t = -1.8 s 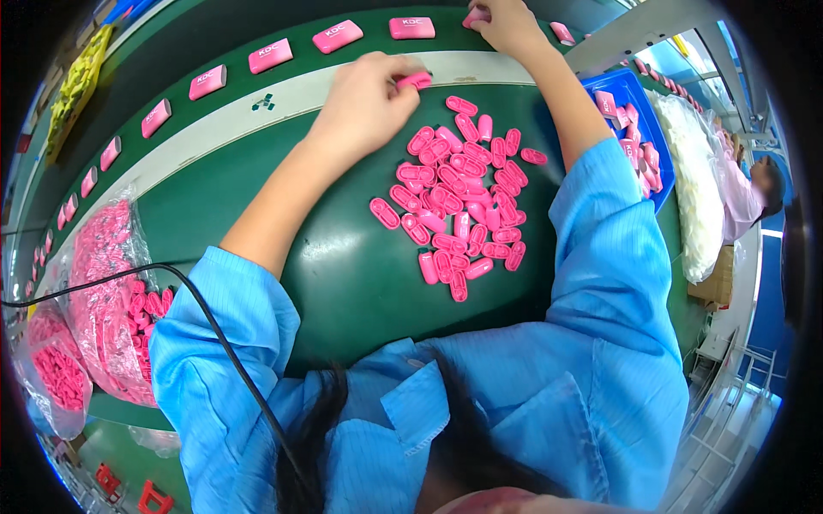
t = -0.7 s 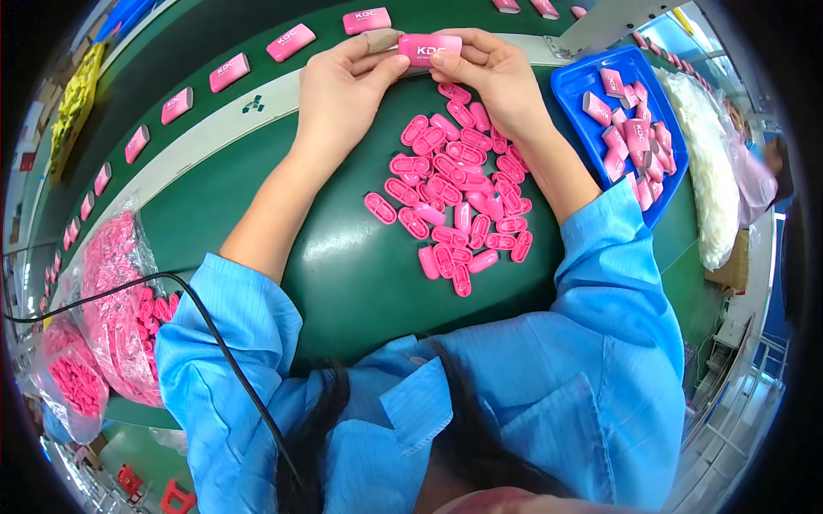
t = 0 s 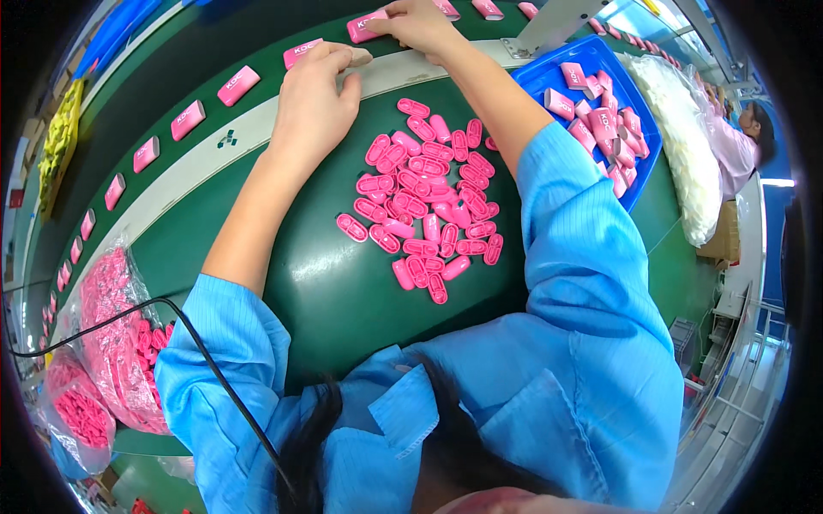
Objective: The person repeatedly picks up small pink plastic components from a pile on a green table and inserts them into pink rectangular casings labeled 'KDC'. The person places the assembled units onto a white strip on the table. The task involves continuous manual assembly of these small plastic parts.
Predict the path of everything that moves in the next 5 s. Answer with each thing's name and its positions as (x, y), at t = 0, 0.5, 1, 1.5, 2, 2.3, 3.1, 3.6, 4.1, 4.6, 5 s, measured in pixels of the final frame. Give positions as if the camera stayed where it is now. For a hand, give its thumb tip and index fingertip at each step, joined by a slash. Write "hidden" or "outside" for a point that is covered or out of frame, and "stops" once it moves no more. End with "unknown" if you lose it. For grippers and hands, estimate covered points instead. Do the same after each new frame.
pink KDC casing: (368, 26) (196, 113) stops
pink KDC casing: (559, 104) (561, 101) (367, 65) (375, 59) (365, 70) (358, 69) (301, 47) stops
pink KDC casing: hidden hidden hidden hidden hidden (381, 26) (381, 26) (350, 24) (339, 71) (331, 79) (327, 53)
pink KDC casing: hidden hidden hidden hidden hidden hidden (384, 18) (384, 18) (384, 18) (384, 18) (374, 34)
small pink oval cap: (413, 108) (413, 106) (339, 67) (337, 59) (344, 70) hidden hidden hidden hidden hidden hidden
small pink oval cap: hidden hidden (377, 148) (377, 148) (377, 148) (377, 148) (364, 134) (322, 83) (313, 72) (319, 80) hidden
pile of pink oval caps: (426, 199) (426, 199) (426, 199) (426, 199) (426, 199) (426, 199) (420, 193) (386, 167) stops
left hand: (356, 82)/(367, 53) (394, 111)/(399, 84) (338, 66)/(344, 56) (341, 64)/(344, 50) (350, 77)/(342, 58) (347, 92)/(331, 55) (361, 132)/(358, 119) (321, 87)/(321, 66) (314, 80)/(320, 67) (327, 92)/(317, 72) (328, 110)/(318, 80)
right hand: (367, 26)/(380, 23) (557, 101)/(554, 79) (371, 66)/(368, 58) (378, 63)/(374, 48) (380, 72)/(377, 50) (363, 68)/(367, 50) (423, 304)/(399, 282) (351, 15)/(351, 3) (348, 73)/(342, 55) (351, 77)/(345, 54) (342, 45)/(349, 27)

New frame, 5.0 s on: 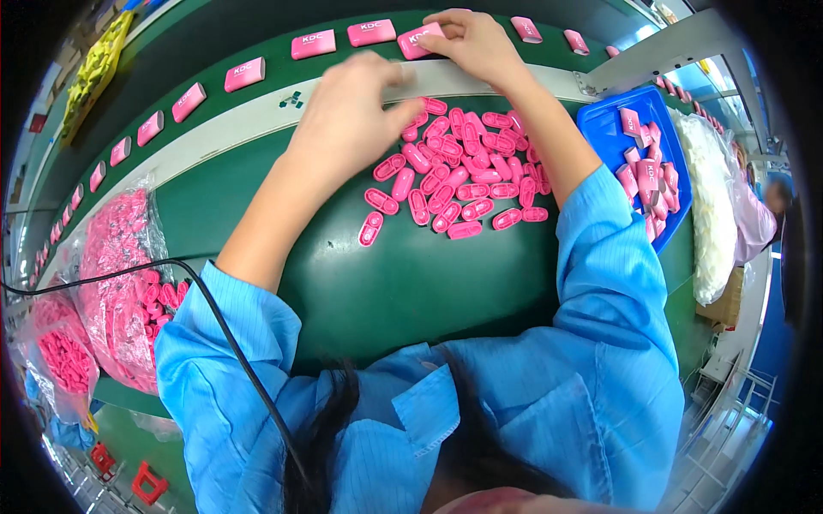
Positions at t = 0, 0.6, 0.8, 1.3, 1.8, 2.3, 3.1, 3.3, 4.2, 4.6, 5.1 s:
pink KDC casing: (420, 41) (402, 42) stops
pink KDC casing: (470, 36) (451, 60) (440, 70) (442, 72) (436, 41) (396, 35) stops
pink KDC casing: (526, 30) (526, 30) (526, 30) (526, 30) (526, 30) (489, 34) (452, 78) (448, 80) (439, 35) stops
pink KDC casing: hidden hidden hidden (551, 38) (551, 38) (551, 38) (551, 38) (551, 38) (491, 22) (489, 53) (465, 89)
small pink oval cap: hidden (430, 105) (430, 105) (430, 105) (430, 105) (437, 108) (420, 74) (419, 75) hidden hidden hidden
small pink oval cap: hidden hidden hidden hidden hidden hidden (407, 128) (407, 128) (406, 119) (424, 85) (428, 77)
left hand: (409, 97)/(405, 66) (408, 70)/(406, 47) (410, 71)/(405, 47) (417, 79)/(407, 53) (415, 86)/(405, 35) (422, 107)/(422, 87) (423, 80)/(418, 59) (422, 85)/(413, 59) (414, 124)/(398, 108) (419, 98)/(418, 82) (429, 88)/(422, 70)
right hand: (427, 37)/(436, 21) (457, 60)/(451, 40) (443, 73)/(436, 59) (448, 78)/(447, 56) (439, 42)/(439, 33) (484, 30)/(492, 27) (450, 79)/(446, 61) (452, 84)/(449, 63) (482, 3)/outside (487, 52)/(485, 37) (458, 87)/(455, 64)

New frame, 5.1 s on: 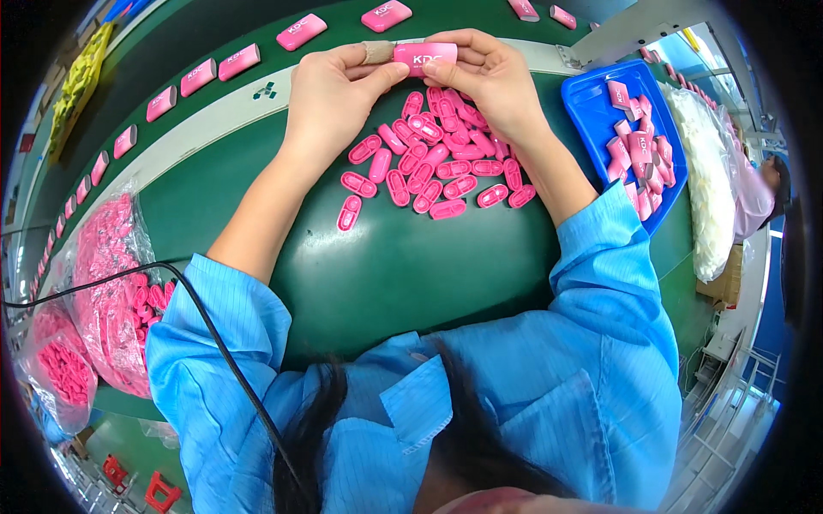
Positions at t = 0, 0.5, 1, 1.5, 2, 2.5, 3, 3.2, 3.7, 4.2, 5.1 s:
pink KDC casing: (427, 59) (418, 30) (341, 12) stops
pink KDC casing: (523, 8) (523, 8) outside (444, 22) (431, 46) (420, 49) (421, 40) (416, 14) (414, 2) stops
pink KDC casing: hidden hidden hidden (522, 6) (522, 6) (522, 6) (522, 6) (522, 6) outside (427, 35) (422, 36)
small pink oval cap: hidden hidden (379, 121) (393, 50) (397, 41) (399, 46) hidden hidden hidden hidden hidden
small pink oval cap: hidden hidden hidden (418, 74) (418, 74) (418, 74) (418, 74) (418, 74) (419, 72) (399, 39) (393, 33)
left hand: (399, 66)/(393, 50) (385, 69)/(382, 37) (382, 129)/(378, 110) (398, 52)/(402, 37) (403, 48)/(394, 23) (404, 53)/(399, 33) (414, 64)/(397, 26) (414, 41)/outside (400, 85)/(399, 57) (392, 35)/(396, 32) (393, 43)/(393, 24)
right hand: (430, 64)/(427, 41) (426, 34)/(431, 11) outside (448, 22)/(440, 11) (433, 46)/(424, 35) (435, 47)/(427, 28) (431, 42)/(427, 24) (424, 14)/(421, 5) outside (427, 42)/(426, 25) (431, 46)/(426, 28)

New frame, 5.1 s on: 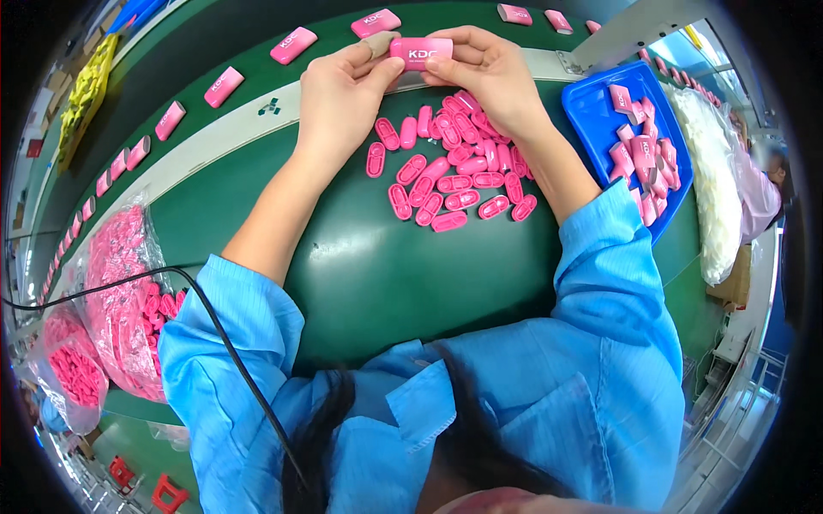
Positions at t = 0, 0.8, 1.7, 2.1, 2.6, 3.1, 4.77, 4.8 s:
pink KDC casing: (422, 53) (388, 24) stops
pink KDC casing: (514, 14) hidden (429, 60) (426, 60) (426, 62) (427, 63) (313, 48) (313, 48)
pink KDC casing: (558, 21) (558, 21) (558, 21) (558, 21) (558, 21) (558, 21) (435, 53) (436, 52)
small pink oval cap: (375, 159) (377, 156) (399, 56) (401, 58) (401, 59) hidden hidden hidden
small pink oval cap: hidden hidden (393, 101) (393, 101) (393, 101) (393, 101) (397, 63) (393, 57)
left hand: (395, 59)/(394, 39) (383, 167)/(372, 145) (400, 66)/(393, 46) (405, 72)/(396, 49) (406, 69)/(397, 49) (406, 74)/(396, 49) (396, 66)/(395, 54) (394, 64)/(393, 52)
right hand: (431, 60)/(427, 42) outside (435, 63)/(425, 51) (434, 66)/(430, 45) (438, 66)/(430, 47) (437, 70)/(430, 48) (431, 61)/(432, 41) (433, 59)/(434, 40)

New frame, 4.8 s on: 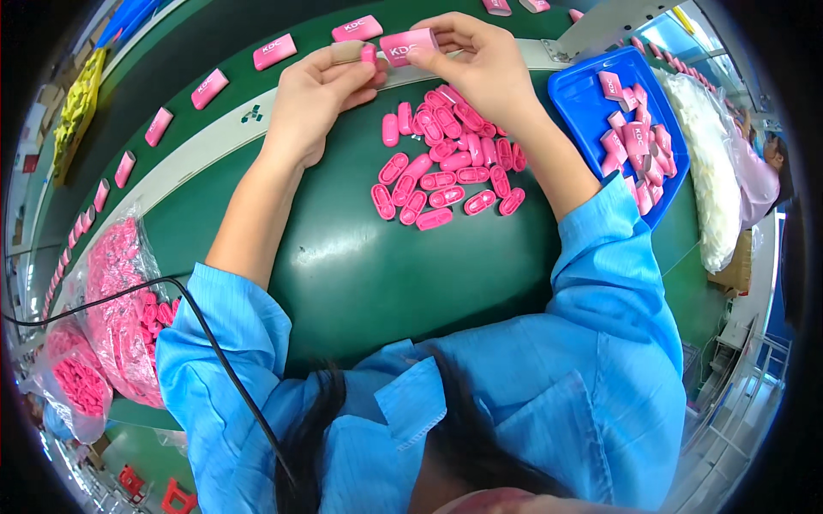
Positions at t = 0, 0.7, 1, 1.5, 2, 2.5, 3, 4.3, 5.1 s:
pink KDC casing: (408, 46) (388, 58) (385, 32) (363, 28) stops
pink KDC casing: (496, 6) (496, 6) (496, 6) (465, 7) (401, 56) (397, 65) (398, 24) (358, 31) (358, 31)
pink KDC casing: hidden outside outside outside outside outside outside (415, 68) (399, 64)
small pink oval cap: (390, 130) (390, 130) (390, 130) (382, 103) (367, 51) (374, 64) hidden hidden hidden
small pink oval cap: (405, 118) (405, 118) (405, 118) (405, 118) (405, 118) (405, 118) (404, 117) (388, 59) (386, 58)
left hand: (373, 61)/(373, 49) (376, 71)/(373, 38) (373, 63)/(336, 12) (386, 110)/(378, 87) (373, 58)/(375, 45) (380, 73)/(370, 54) (394, 101)/(384, 81) (382, 69)/(382, 54) (388, 69)/(382, 49)
right hand: (413, 53)/(413, 34) (412, 63)/(411, 40) (405, 32)/(406, 22) (459, 5)/(471, 3) (412, 62)/(408, 52) (413, 66)/(410, 45) (410, 12)/(416, 0) (417, 82)/(425, 66) (416, 69)/(411, 64)

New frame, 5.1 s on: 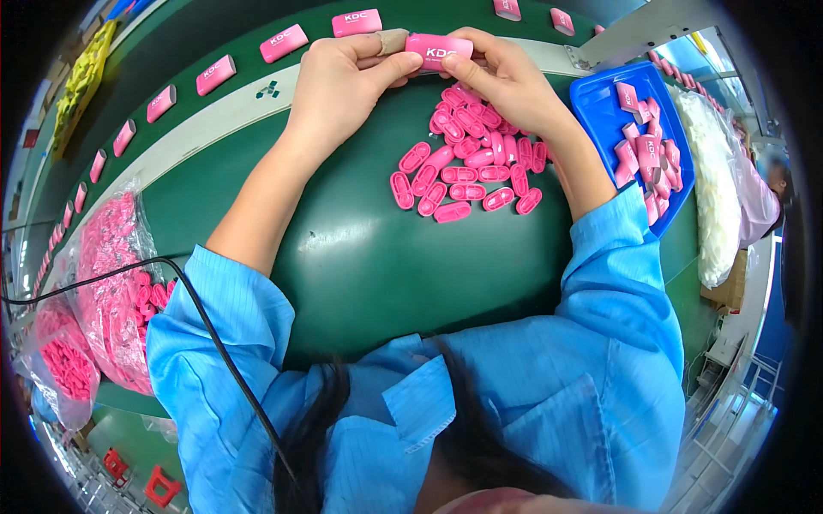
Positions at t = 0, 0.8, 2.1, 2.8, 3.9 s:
pink KDC casing: (440, 51) (433, 13) (423, 35) (430, 31) (413, 38)
small pink oval cap: (410, 48) (382, 28) (384, 30) (393, 37) (385, 36)
left hand: (416, 58)/(409, 38) (429, 92)/(453, 60) (382, 31)/(390, 28) (393, 47)/(396, 35) (393, 52)/(386, 45)
right hand: (443, 61)/(437, 56) (430, 19)/(442, 21) (419, 34)/(408, 25) (431, 36)/(423, 26) (414, 47)/(417, 24)

